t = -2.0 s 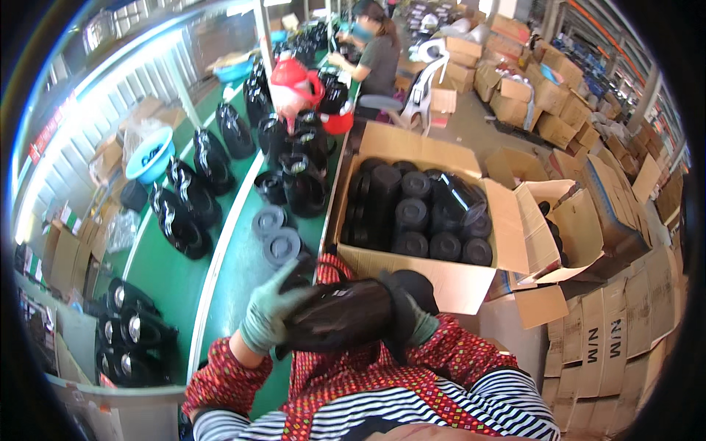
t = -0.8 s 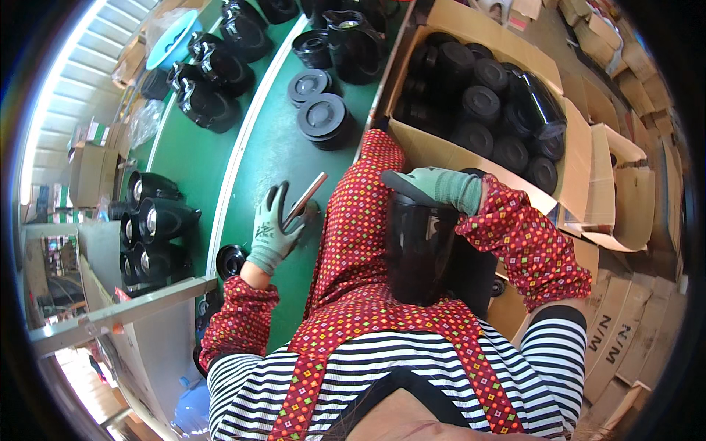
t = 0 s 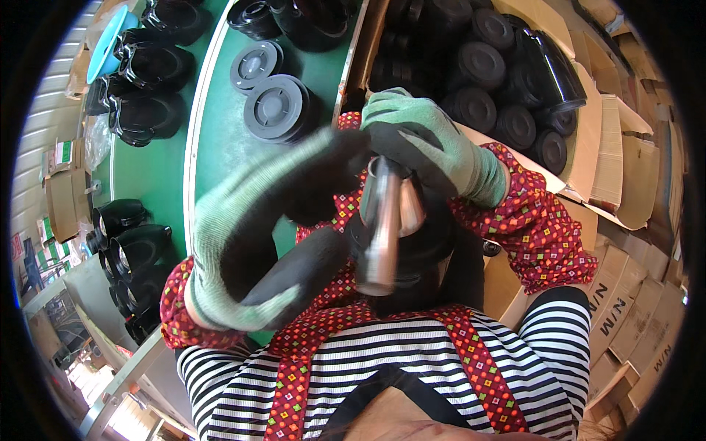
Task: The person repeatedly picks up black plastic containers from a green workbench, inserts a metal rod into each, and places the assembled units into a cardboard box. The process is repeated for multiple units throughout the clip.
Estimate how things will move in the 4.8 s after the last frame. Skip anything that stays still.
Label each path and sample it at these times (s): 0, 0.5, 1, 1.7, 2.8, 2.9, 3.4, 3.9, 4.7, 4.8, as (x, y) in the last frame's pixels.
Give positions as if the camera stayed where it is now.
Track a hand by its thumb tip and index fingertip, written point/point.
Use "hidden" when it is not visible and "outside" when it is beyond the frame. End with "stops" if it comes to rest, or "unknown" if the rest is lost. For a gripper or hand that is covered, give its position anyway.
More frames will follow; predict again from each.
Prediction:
glossy black thermos jug: (404, 256) (372, 232) (409, 269) (407, 264) (430, 270) (432, 267) (443, 251) (441, 239) (413, 241) (415, 230)
metal T-handle socket wrench: (388, 215) (404, 195) (412, 200) (408, 199) (436, 190) (433, 188) (417, 176) (402, 165) (258, 226) (257, 229)
left hand: (333, 243)/(340, 139) (477, 276)/(505, 236) (375, 189)/(391, 150) (368, 195)/(391, 154) (439, 236)/(456, 187) (479, 235)/(493, 177) (420, 339)/(430, 286) (414, 297)/(426, 259) (307, 225)/(289, 190) (307, 227)/(285, 190)
right hand: (380, 163)/(355, 141) (393, 191)/(372, 164) (416, 227)/(402, 163) (435, 191)/(419, 160) (341, 186)/(310, 154) (346, 188)/(317, 159) (383, 196)/(371, 175) (393, 199)/(378, 168) (457, 186)/(451, 168) (464, 161)/(457, 151)

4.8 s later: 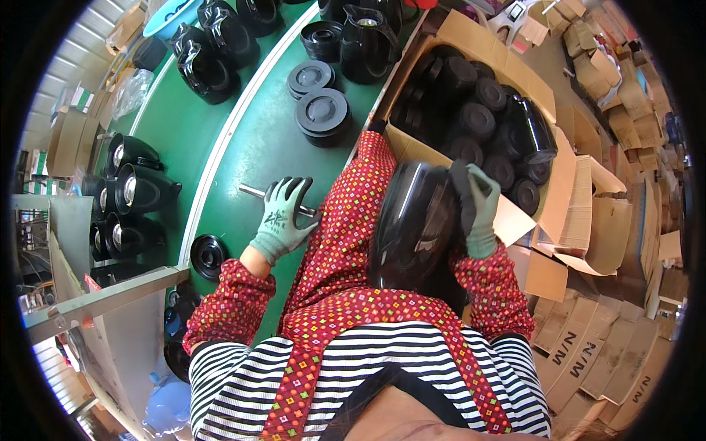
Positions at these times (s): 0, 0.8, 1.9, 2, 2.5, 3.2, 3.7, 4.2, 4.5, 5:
glossy black thermos jug: (414, 226) (183, 123) (173, 85) stops
glossy black thermos jug: (145, 190) (145, 190) (140, 188) (145, 181) (321, 187) (289, 215) (293, 212) (334, 211) (360, 212) (382, 226)
metal T-handle socket wrench: (279, 201) (248, 199) stops
round black plastic base cap: (322, 111) (322, 111) (322, 111) (322, 111) (322, 111) (321, 112) (331, 122) (397, 193) (432, 198) (455, 226)
left hand: (317, 218)/(308, 180) (180, 147)/(185, 148) (155, 187)/(139, 193) (165, 190)/(148, 191) (273, 242)/(261, 198) (287, 215)/(285, 188) (283, 216)/(292, 196) (327, 231)/(316, 189) (317, 208)/(276, 155) (340, 232)/(309, 158)
right hand: (458, 174)/(453, 169) (319, 178)/(314, 149) (312, 176)/(307, 163) (301, 177)/(297, 152) (336, 176)/(320, 151) (310, 153)/(312, 116) (324, 152)/(322, 92) (399, 243)/(398, 149) (440, 171)/(400, 162) (458, 185)/(407, 169)

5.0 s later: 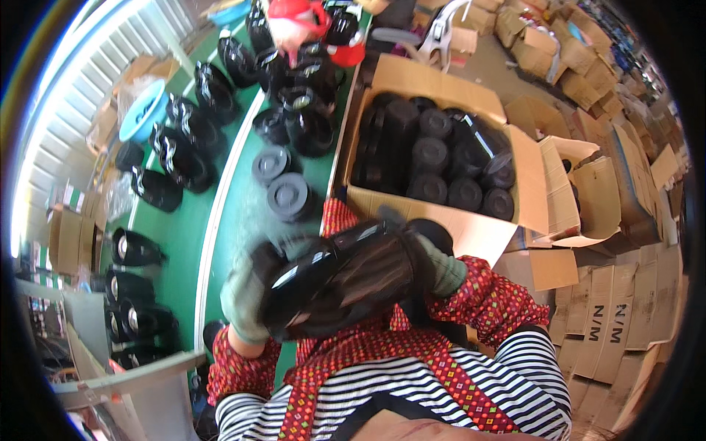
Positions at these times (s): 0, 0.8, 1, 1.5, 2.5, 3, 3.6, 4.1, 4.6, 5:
glossy black thermos jug: (344, 280) (352, 271) (347, 278) (349, 301) (402, 271) (375, 295) (378, 282) (386, 285) (395, 289) hidden
metal T-handle socket wrench: (237, 284) (237, 284) (237, 284) (237, 284) (237, 284) (268, 276) (361, 206) (370, 209) (386, 226) hidden
round black plastic base cap: (417, 259) (423, 257) (426, 269) (417, 296) (415, 209) (368, 263) (358, 275) hidden hidden hidden
left hand: (312, 294)/(267, 242) (325, 278)/(311, 225) (325, 290)/(293, 225) (337, 302)/(332, 254) (359, 332)/(364, 298) (254, 292)/(257, 271) (353, 267)/(365, 202) (426, 239)/(419, 223) (354, 269)/(373, 269) (402, 266)/(414, 246)
right hand: (399, 224)/(359, 225) (412, 223)/(373, 216) (436, 268)/(395, 211) (433, 319)/(410, 248) (423, 242)/(418, 211) (385, 260)/(375, 246) (360, 215)/(352, 207) (350, 228)/(338, 234) (355, 241)/(345, 225) (360, 240)/(347, 217)

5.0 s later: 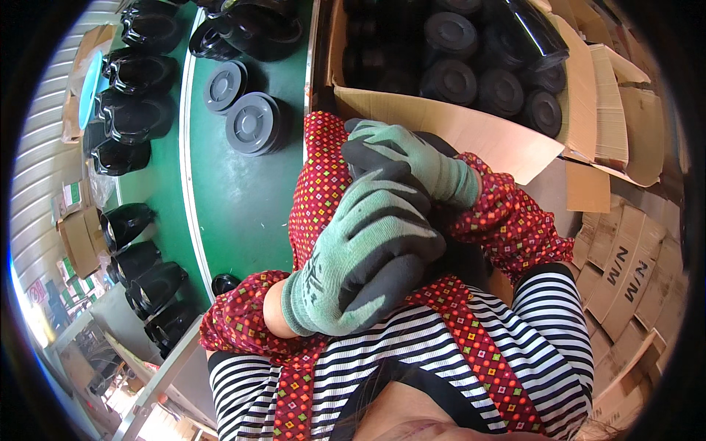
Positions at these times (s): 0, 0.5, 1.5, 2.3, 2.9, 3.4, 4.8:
glossy black thermos jug: hidden hidden (413, 244) (361, 251) (427, 240) (404, 228) (143, 154)
metal T-handle socket wrench: hidden hidden (369, 186) (342, 191) (325, 186) (235, 223) (197, 255)
round black plastic base cap: hidden hidden hidden (336, 225) (405, 221) (379, 221) hidden
left hand: (410, 280)/(432, 245) (434, 246)/(413, 130) (364, 227)/(372, 194) (454, 295)/(469, 250) (359, 309)/(366, 283) (284, 197)/(277, 185) (124, 200)/(108, 220)
right hand: (358, 180)/(334, 151) (356, 187)/(344, 165) (312, 132)/(288, 134) (339, 205)/(300, 179) (358, 161)/(340, 136) (402, 268)/(389, 205) (289, 203)/(274, 185)

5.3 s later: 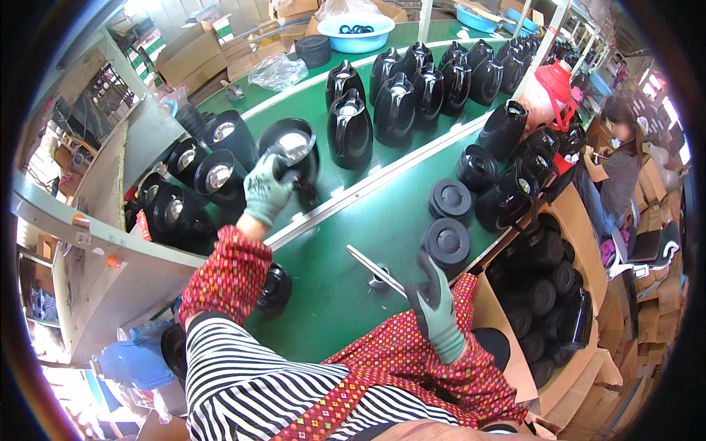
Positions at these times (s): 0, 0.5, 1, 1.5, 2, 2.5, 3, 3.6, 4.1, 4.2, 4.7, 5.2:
glossy black thermos jug: (290, 154) (426, 298) (403, 370) (377, 301) (434, 342) (473, 377) (481, 388) (478, 391) (484, 388) (488, 388) (473, 386) (491, 378)
round black plastic base cap: (448, 240) (448, 240) (448, 240) (440, 237) (483, 351) (496, 377) (501, 386) (499, 400) (507, 399) (512, 400) (508, 403) (531, 358)
left hand: (295, 175)/(285, 163) (366, 311)/(364, 267) (401, 338)/(423, 320) (363, 298)/(384, 279) (402, 316)/(426, 313) (427, 344)/(442, 324) (433, 370)/(461, 334) (436, 356)/(455, 320) (434, 349)/(450, 320) (432, 348)/(452, 321) (436, 356)/(456, 339) (420, 370)/(436, 342)
right hand: (406, 289)/(421, 257) (444, 291)/(431, 270) (443, 376)/(418, 317) (423, 251)/(440, 215) (468, 375)/(507, 312) (521, 353)/(493, 334) (534, 358)/(492, 338) (541, 371)/(512, 339) (522, 408)/(532, 355) (519, 411)/(538, 357) (464, 433)/(517, 383) (552, 360)/(534, 331)

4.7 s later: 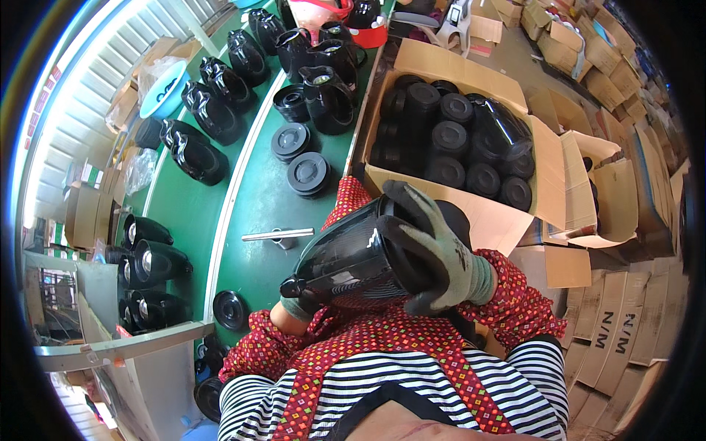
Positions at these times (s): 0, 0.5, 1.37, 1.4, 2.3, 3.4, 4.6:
glossy black thermos jug: (355, 256) (401, 236) (389, 264) (387, 257) (404, 271) hidden (399, 246)
metal T-handle socket wrench: (281, 236) (281, 236) (312, 211) (318, 209) hidden (393, 223) (399, 208)
round black plastic base cap: (408, 245) (436, 189) (380, 235) (378, 229) hidden hidden (400, 224)
left hand: (350, 258)/(361, 232) (361, 279)/(355, 248) (285, 235)/(292, 209) (291, 231)/(300, 203) (389, 233)/(406, 221) (391, 208)/(384, 166) (375, 230)/(384, 211)
right hand: (399, 305)/(382, 220) (446, 172)/(415, 167) (389, 215)/(375, 188) (387, 209)/(374, 179) (358, 220)/(345, 204) (391, 228)/(392, 201) (364, 185)/(345, 173)

